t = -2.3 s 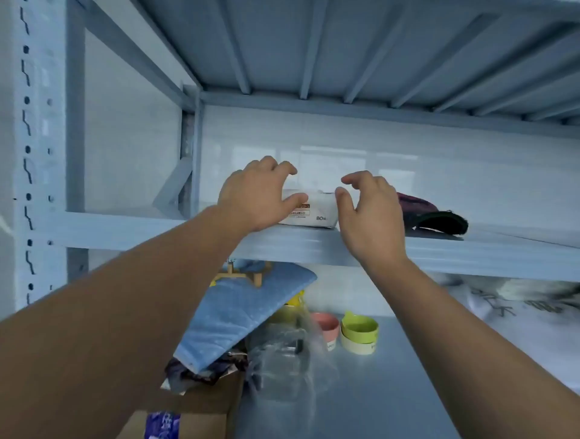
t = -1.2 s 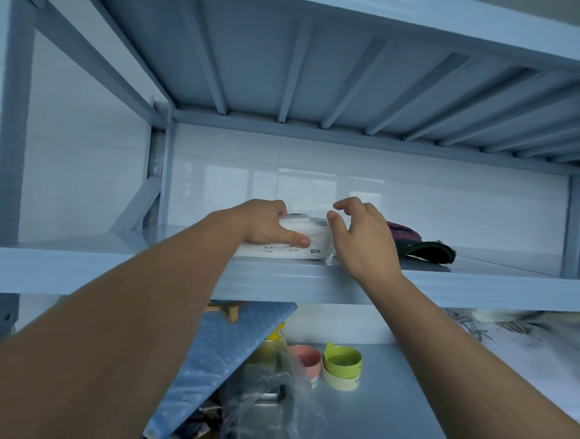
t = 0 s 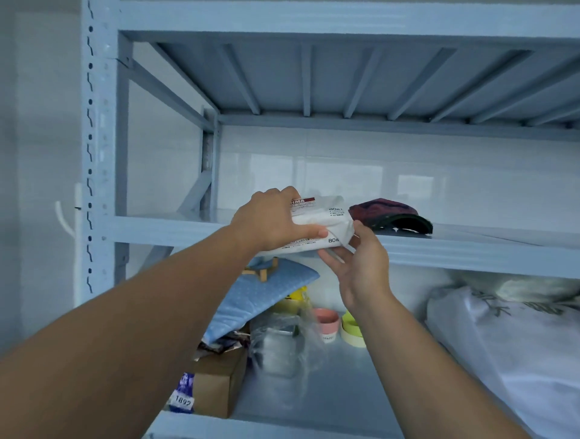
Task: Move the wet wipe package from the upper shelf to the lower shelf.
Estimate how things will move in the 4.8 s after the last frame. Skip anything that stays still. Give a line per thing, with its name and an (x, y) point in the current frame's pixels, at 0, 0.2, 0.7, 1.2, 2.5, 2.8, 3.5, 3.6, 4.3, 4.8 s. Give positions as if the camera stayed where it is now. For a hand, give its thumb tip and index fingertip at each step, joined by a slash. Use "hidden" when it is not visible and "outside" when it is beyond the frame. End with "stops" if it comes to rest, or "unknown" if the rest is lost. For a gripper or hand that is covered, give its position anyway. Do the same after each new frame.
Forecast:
white wet wipe package: (306, 226) (311, 238) (274, 260) (135, 324) hidden hidden hidden hidden hidden hidden
left hand: (328, 232)/(300, 203) (333, 244)/(301, 207) (297, 270)/(278, 220) (176, 341)/(178, 259) unknown
right hand: (348, 225)/(336, 220) (351, 235)/(340, 230) (334, 256)/(317, 247) (219, 302)/(210, 308) unknown

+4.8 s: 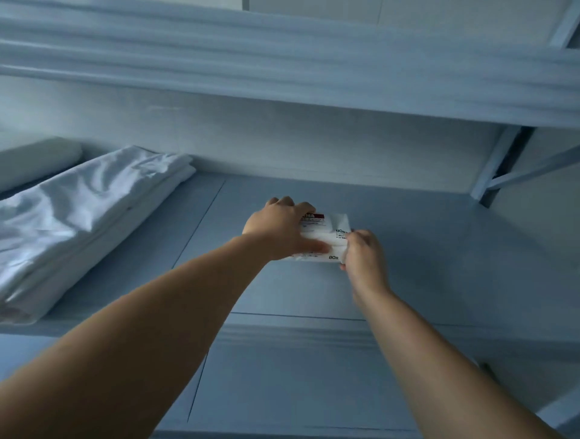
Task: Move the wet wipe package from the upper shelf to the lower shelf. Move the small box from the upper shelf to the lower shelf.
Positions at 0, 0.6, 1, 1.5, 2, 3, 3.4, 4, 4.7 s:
white wet wipe package: (308, 236) (272, 241) (270, 233) (268, 231) (259, 234) stops
left hand: (327, 245)/(313, 207) (290, 250)/(276, 219) (287, 243)/(274, 209) (287, 245)/(274, 206) (318, 245)/(309, 226) unknown
right hand: (350, 235)/(342, 243) (308, 234)/(303, 234) (302, 230)/(298, 229) (299, 232)/(298, 231) (357, 259)/(360, 242) unknown

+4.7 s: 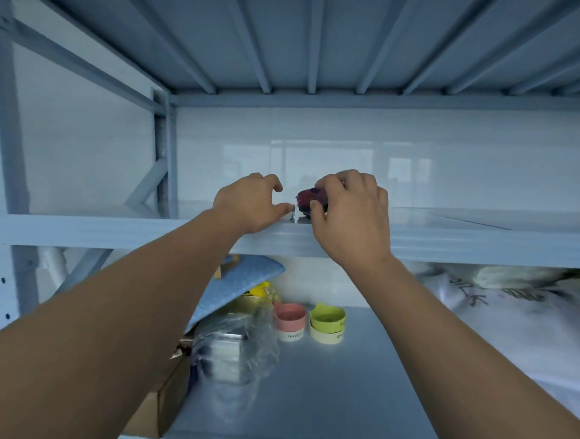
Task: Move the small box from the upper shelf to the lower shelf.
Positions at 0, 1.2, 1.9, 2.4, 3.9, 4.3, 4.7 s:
small white box: (291, 212) (291, 178) (150, 234) outside hidden hidden hidden
left hand: (291, 202)/(276, 187) (280, 183)/(287, 170) (131, 246)/(135, 227) unknown
right hand: (321, 198)/(324, 187) (312, 187)/(306, 168) (174, 246)/(160, 224) outside unknown

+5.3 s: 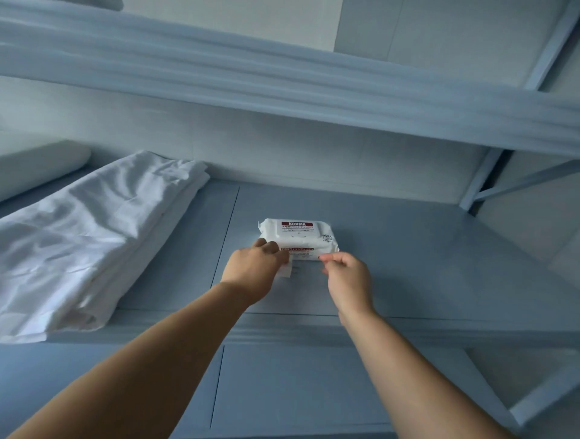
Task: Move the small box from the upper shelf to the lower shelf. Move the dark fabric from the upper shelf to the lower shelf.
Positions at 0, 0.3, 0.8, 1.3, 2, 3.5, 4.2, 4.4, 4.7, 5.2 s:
left hand: (266, 265)/(285, 255) (289, 262)/(289, 256) (391, 272)/(381, 264) outside unknown
right hand: (330, 265)/(319, 261) (343, 272)/(330, 267) (418, 292)/(419, 274) outside unknown

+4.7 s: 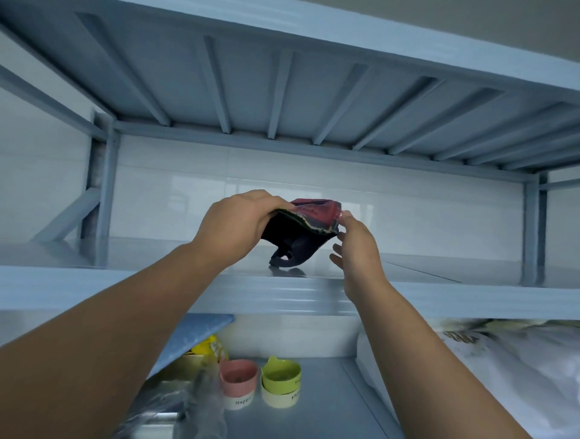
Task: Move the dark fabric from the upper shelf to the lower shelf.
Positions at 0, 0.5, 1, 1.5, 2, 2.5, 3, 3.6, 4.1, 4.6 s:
dark maroon and black fabric: (302, 228) (253, 228) (262, 251) hidden hidden hidden hidden hidden hidden hidden
left hand: (269, 207)/(292, 204) (221, 221)/(251, 210) (185, 240)/(232, 222) unknown
right hand: (342, 212)/(330, 220) (312, 222)/(304, 219) (305, 244)/(300, 230) (79, 256)/(87, 225) unknown

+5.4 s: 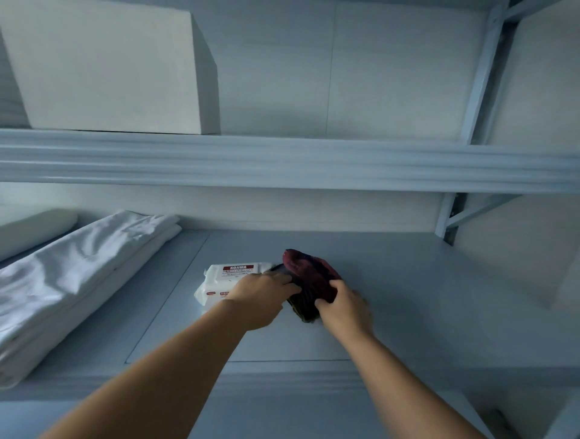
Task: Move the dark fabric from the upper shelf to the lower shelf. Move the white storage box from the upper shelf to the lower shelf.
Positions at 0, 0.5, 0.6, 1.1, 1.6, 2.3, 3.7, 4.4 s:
dark maroon and black fabric: (308, 281) (295, 276) (295, 276) (295, 276) (295, 276) (295, 276) (295, 276) hidden
left hand: (282, 300)/(302, 282) (254, 244)/(244, 239) (239, 229)/(224, 224) (112, 78)/(81, 73) (45, 24)/outside (69, 24)/outside unknown
right hand: (318, 298)/(330, 279) (286, 258)/(286, 241) (276, 244)/(275, 227) (186, 108)/(196, 92) (110, 25)/outside (119, 40)/(177, 9) unknown

